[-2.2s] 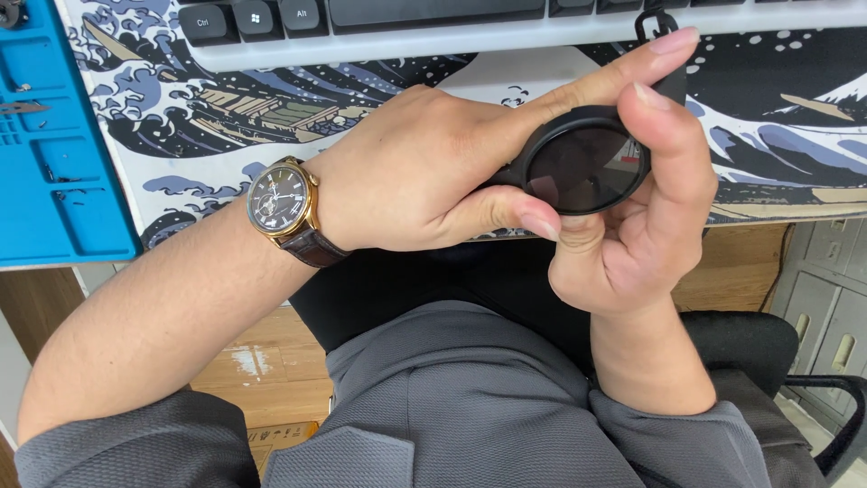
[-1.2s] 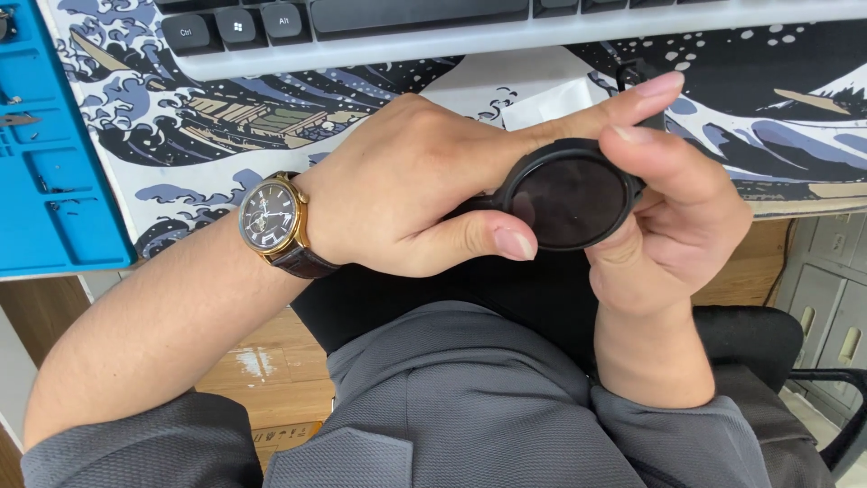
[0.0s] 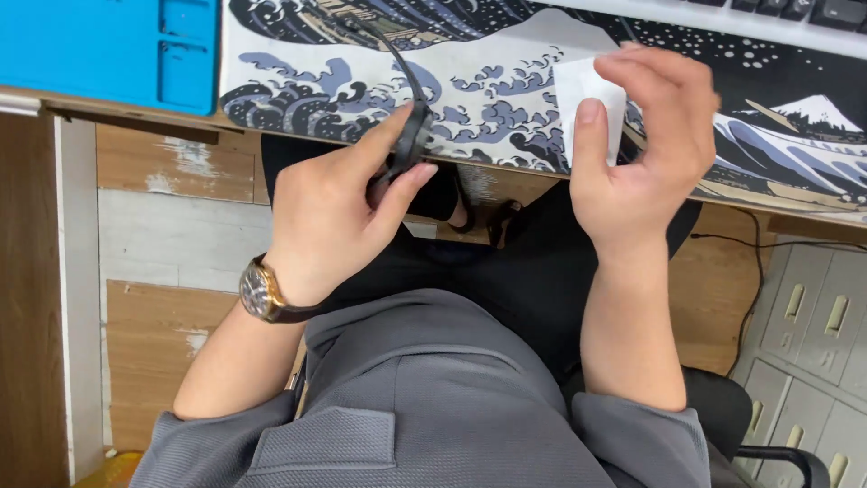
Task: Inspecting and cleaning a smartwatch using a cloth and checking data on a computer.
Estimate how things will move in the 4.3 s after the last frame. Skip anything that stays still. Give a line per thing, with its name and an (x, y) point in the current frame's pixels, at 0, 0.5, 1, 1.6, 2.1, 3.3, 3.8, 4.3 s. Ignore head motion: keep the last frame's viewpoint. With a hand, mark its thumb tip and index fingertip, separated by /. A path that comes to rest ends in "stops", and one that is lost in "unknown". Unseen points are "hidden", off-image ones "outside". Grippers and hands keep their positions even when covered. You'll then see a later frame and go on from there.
black smartwatch: (412, 136) (531, 137) (529, 132) (481, 69) (538, 109) (466, 97) (509, 106) (555, 115)
small white cleaning cloth: (588, 103) (593, 155) (556, 149) (648, 133) (630, 157) hidden hidden hidden
left hand: (426, 161)/(411, 101) (505, 179)/(515, 101) (475, 160)/(545, 128) (442, 47)/(458, 98) (521, 114)/(572, 116) (526, 132)/(535, 55) (544, 105)/(567, 40) (517, 152)/(483, 113)
right hand: (598, 99)/(608, 71) (572, 151)/(571, 159) (593, 140)/(579, 148) (688, 119)/(674, 123) (672, 133)/(648, 136) unknown

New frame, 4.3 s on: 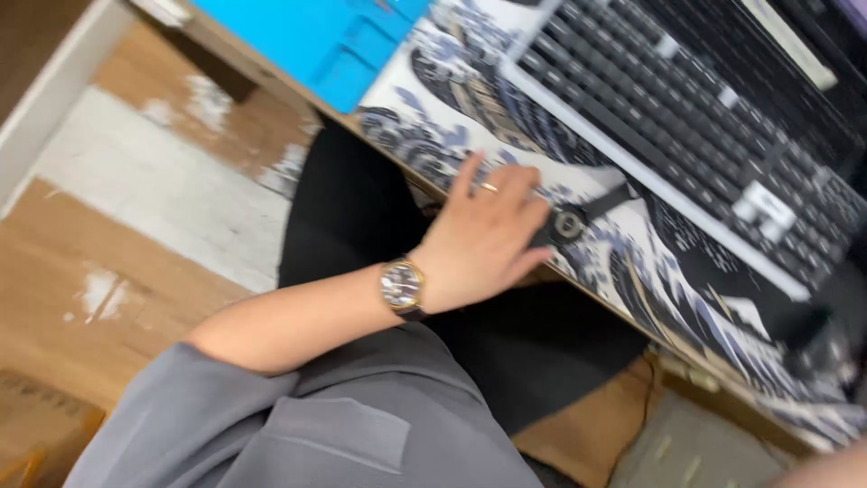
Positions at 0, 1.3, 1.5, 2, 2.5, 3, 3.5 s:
black smartwatch: (568, 224) (591, 400) (588, 393) (582, 383) (583, 376) stops
left hand: (528, 240)/(512, 199) (538, 412)/(513, 403) (537, 408)/(511, 399) (535, 401)/(507, 394) (535, 397)/(507, 390) (534, 399)/(510, 391) (531, 407)/(514, 403)
right hand: outside/(850, 171) (672, 401)/(610, 358) (669, 389)/(604, 349) (659, 373)/(598, 334) (655, 366)/(601, 329) (652, 361)/(602, 331) (645, 364)/(601, 338)

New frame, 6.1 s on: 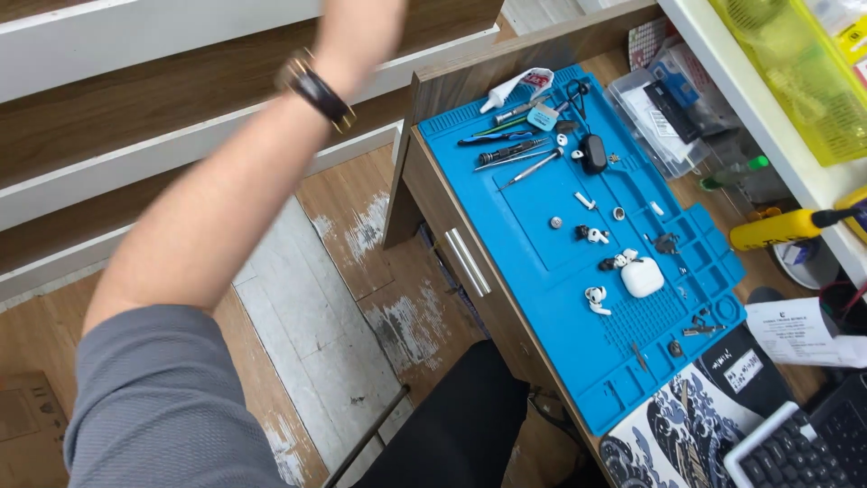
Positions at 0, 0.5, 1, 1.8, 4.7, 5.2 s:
left hand: (492, 44)/(481, 22) outside outside outside outside outside

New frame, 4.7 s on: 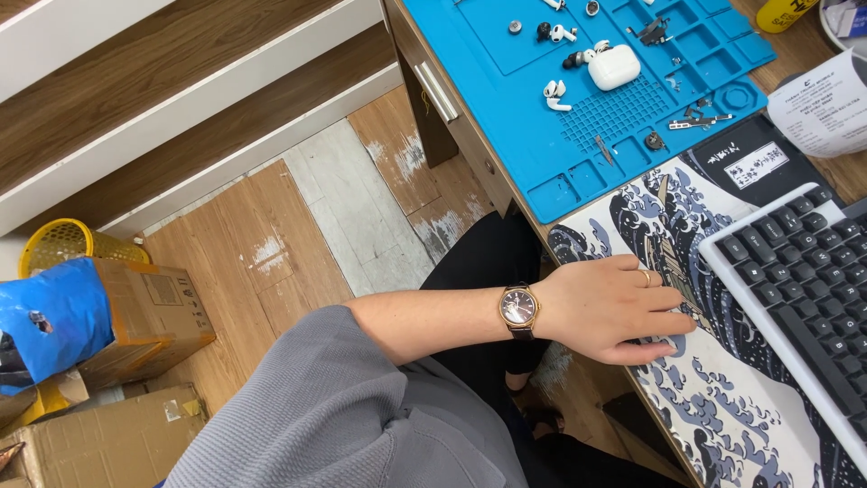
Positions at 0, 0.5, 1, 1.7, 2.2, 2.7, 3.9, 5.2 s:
left hand: (669, 352)/(681, 326) (672, 351)/(681, 326) (674, 341)/(691, 322) (686, 347)/(695, 320) (695, 347)/(687, 325) (683, 341)/(678, 319) (679, 339)/(665, 321) (687, 341)/(683, 322)

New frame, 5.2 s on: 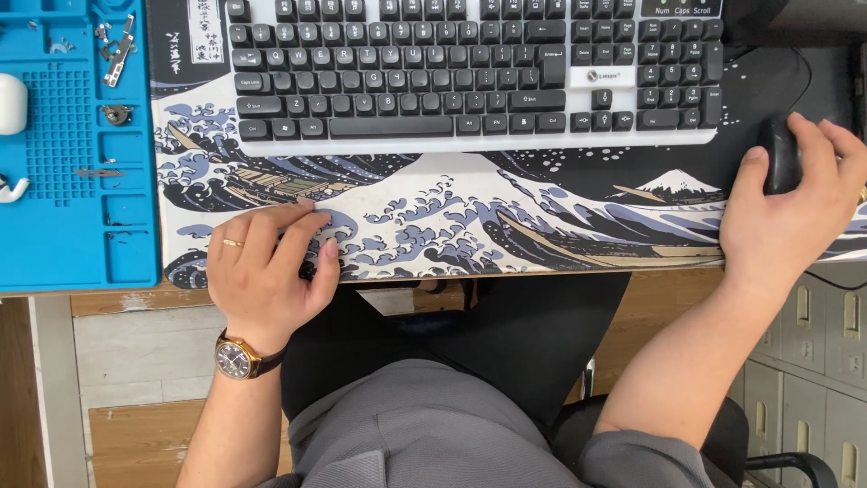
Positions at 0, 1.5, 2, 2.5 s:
black computer mouse: (782, 153) hidden (772, 173) (776, 164)

